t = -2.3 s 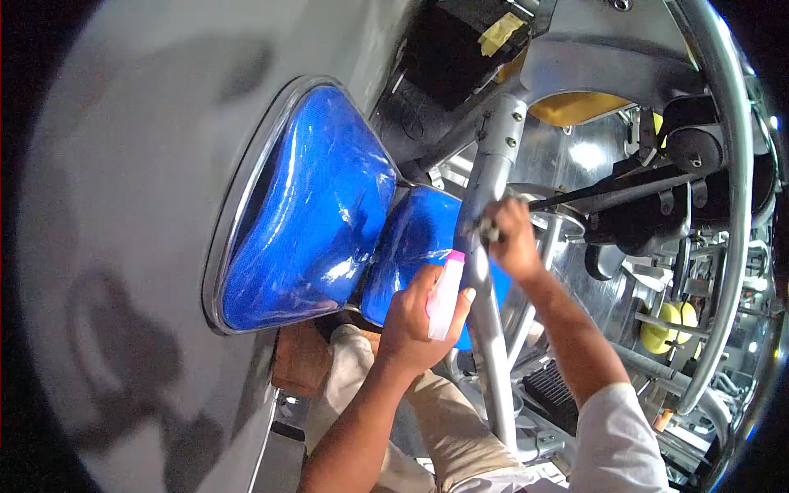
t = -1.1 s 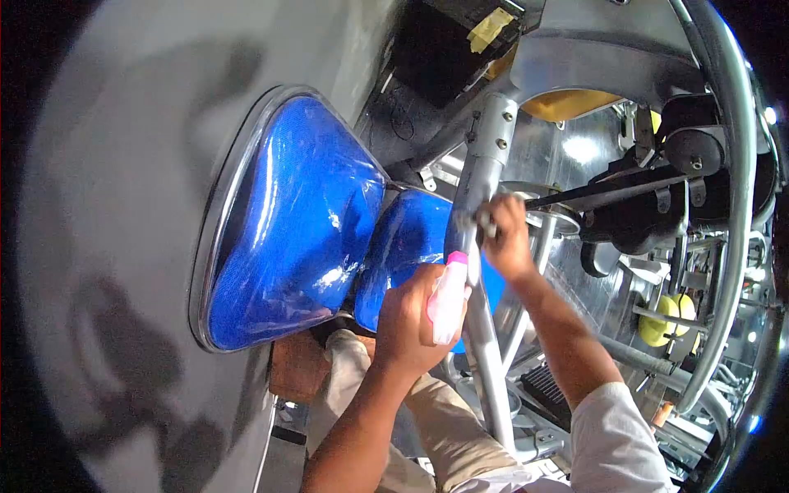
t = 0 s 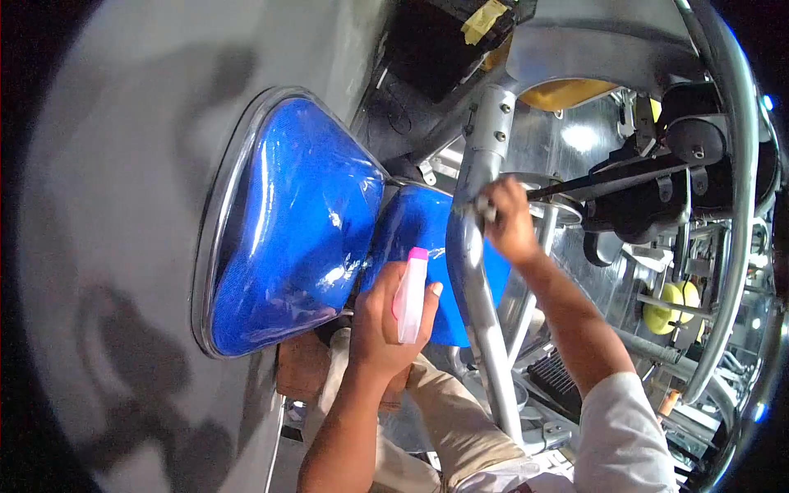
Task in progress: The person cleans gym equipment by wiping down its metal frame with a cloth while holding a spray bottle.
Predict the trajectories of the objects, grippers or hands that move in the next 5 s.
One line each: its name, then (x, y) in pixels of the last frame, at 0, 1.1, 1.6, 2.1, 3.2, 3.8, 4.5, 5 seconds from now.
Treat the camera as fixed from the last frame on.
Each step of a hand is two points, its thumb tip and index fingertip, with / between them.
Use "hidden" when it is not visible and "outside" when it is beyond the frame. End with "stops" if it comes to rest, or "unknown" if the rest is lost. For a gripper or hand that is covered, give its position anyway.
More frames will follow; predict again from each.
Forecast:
spray bottle with pink nozzle: (411, 298) (413, 297) (416, 304) (431, 310) (409, 315) (412, 320) (449, 314) (452, 322)
small gray cloth: (485, 207) (471, 242) (483, 174) (484, 223) hidden (453, 259) (485, 276) (492, 260)
left hand: (439, 290)/(420, 279) (440, 289)/(419, 279) (440, 298)/(421, 286) (455, 304)/(437, 291) (433, 306)/(414, 294) (445, 311)/(422, 304) (480, 306)/(464, 298) (484, 312)/(467, 303)
right hand: (487, 210)/(484, 189) (486, 235)/(475, 216) (491, 196)/(484, 176) (485, 227)/(480, 207) (452, 208)/(452, 200) (464, 272)/(459, 251) (484, 280)/(488, 260) (487, 256)/(492, 244)

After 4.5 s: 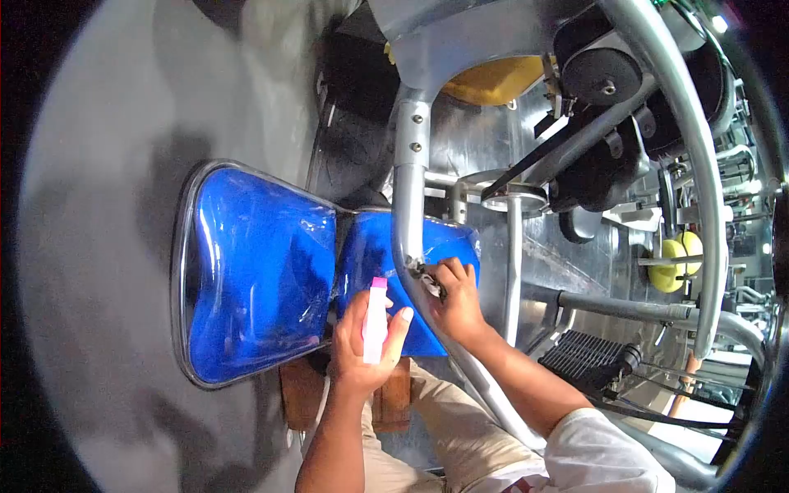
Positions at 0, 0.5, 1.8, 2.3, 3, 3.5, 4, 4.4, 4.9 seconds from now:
spray bottle with pink nozzle: (375, 323) (382, 330) (372, 338) (382, 338) (387, 340) (365, 344) (354, 339) (370, 334) (386, 315)
small gray cloth: (428, 282) (430, 266) (448, 213) (439, 227) (431, 229) (429, 226) (491, 353) (437, 266) (456, 295)
left hand: (405, 311)/(386, 306) (413, 316)/(393, 310) (396, 327)/(382, 323) (410, 328)/(392, 322) (413, 331)/(393, 326) (396, 334)/(379, 327) (383, 326)/(368, 319) (398, 324)/(381, 318) (417, 308)/(400, 301)
right hand: (428, 286)/(426, 267) (425, 262)/(427, 250) (438, 216)/(442, 211) (429, 222)/(428, 225) (426, 211)/(419, 216) (428, 210)/(422, 216) (478, 345)/(475, 341) (438, 263)/(441, 264) (451, 288)/(452, 291)

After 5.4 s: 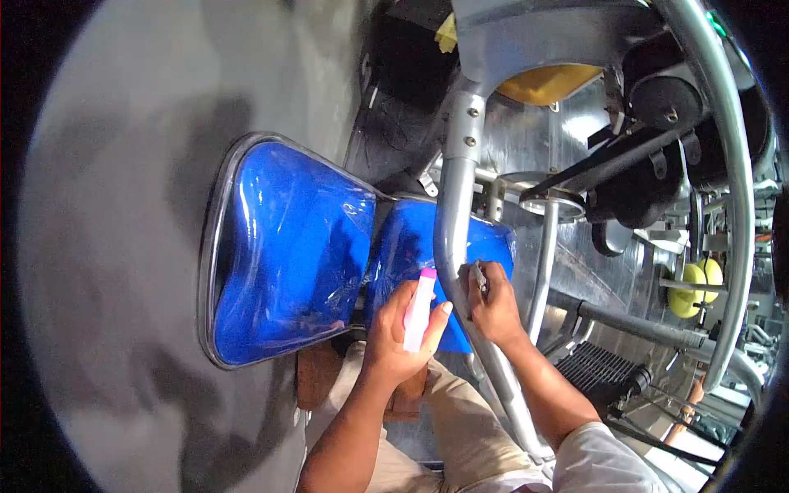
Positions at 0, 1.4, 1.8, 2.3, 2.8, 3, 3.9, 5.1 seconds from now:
spray bottle with pink nozzle: (418, 312) (439, 310) (436, 318) (438, 313) (415, 328) (401, 338) (395, 381) (430, 389)
small gray cloth: (477, 281) (488, 199) (481, 215) (481, 206) (488, 182) (485, 208) (488, 204) (488, 199)
left hand: (447, 306)/(432, 298) (469, 302)/(456, 293) (465, 312)/(453, 304) (467, 309)/(455, 299) (439, 317)/(426, 309) (424, 322)/(410, 313) (422, 357)/(406, 351) (462, 368)/(448, 355)
right hand: (471, 261)/(475, 257) (479, 196)/(478, 196) (474, 213)/(475, 206) (478, 208)/(478, 199) (480, 184)/(477, 186) (479, 203)/(476, 206) (478, 194)/(474, 202) (479, 187)/(474, 193)

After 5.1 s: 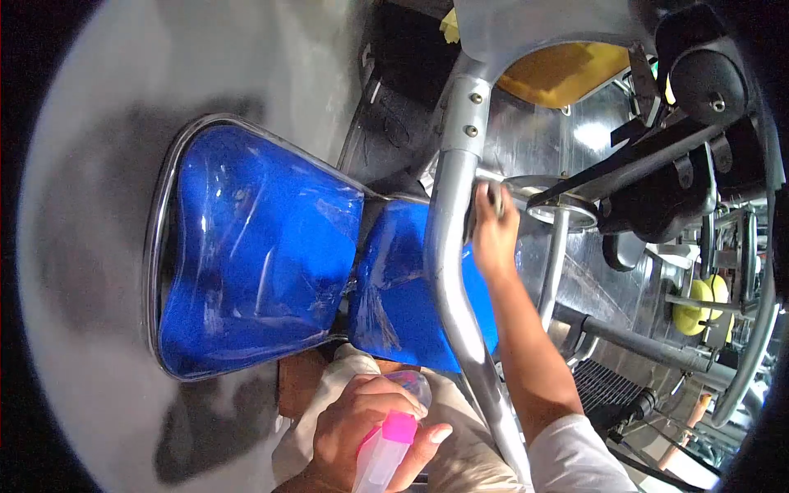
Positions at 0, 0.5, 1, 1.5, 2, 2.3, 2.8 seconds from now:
spray bottle with pink nozzle: (387, 449) (373, 461) (392, 454) (402, 454) (389, 415) (385, 404) (354, 403)
small gray cloth: (489, 201) (488, 212) (489, 200) (485, 237) (492, 309) (492, 305) (521, 400)
left hand: (435, 423)/(413, 413) (421, 432)/(399, 423) (429, 430)/(404, 417) (446, 428)/(427, 417) (438, 402)/(411, 377) (433, 393)/(406, 374) (398, 390)/(373, 385)
right hand: (480, 187)/(473, 194) (476, 202)/(467, 209) (477, 188)/(466, 193) (472, 228)/(470, 243) (478, 307)/(480, 316) (478, 293)/(478, 303) (510, 389)/(510, 394)

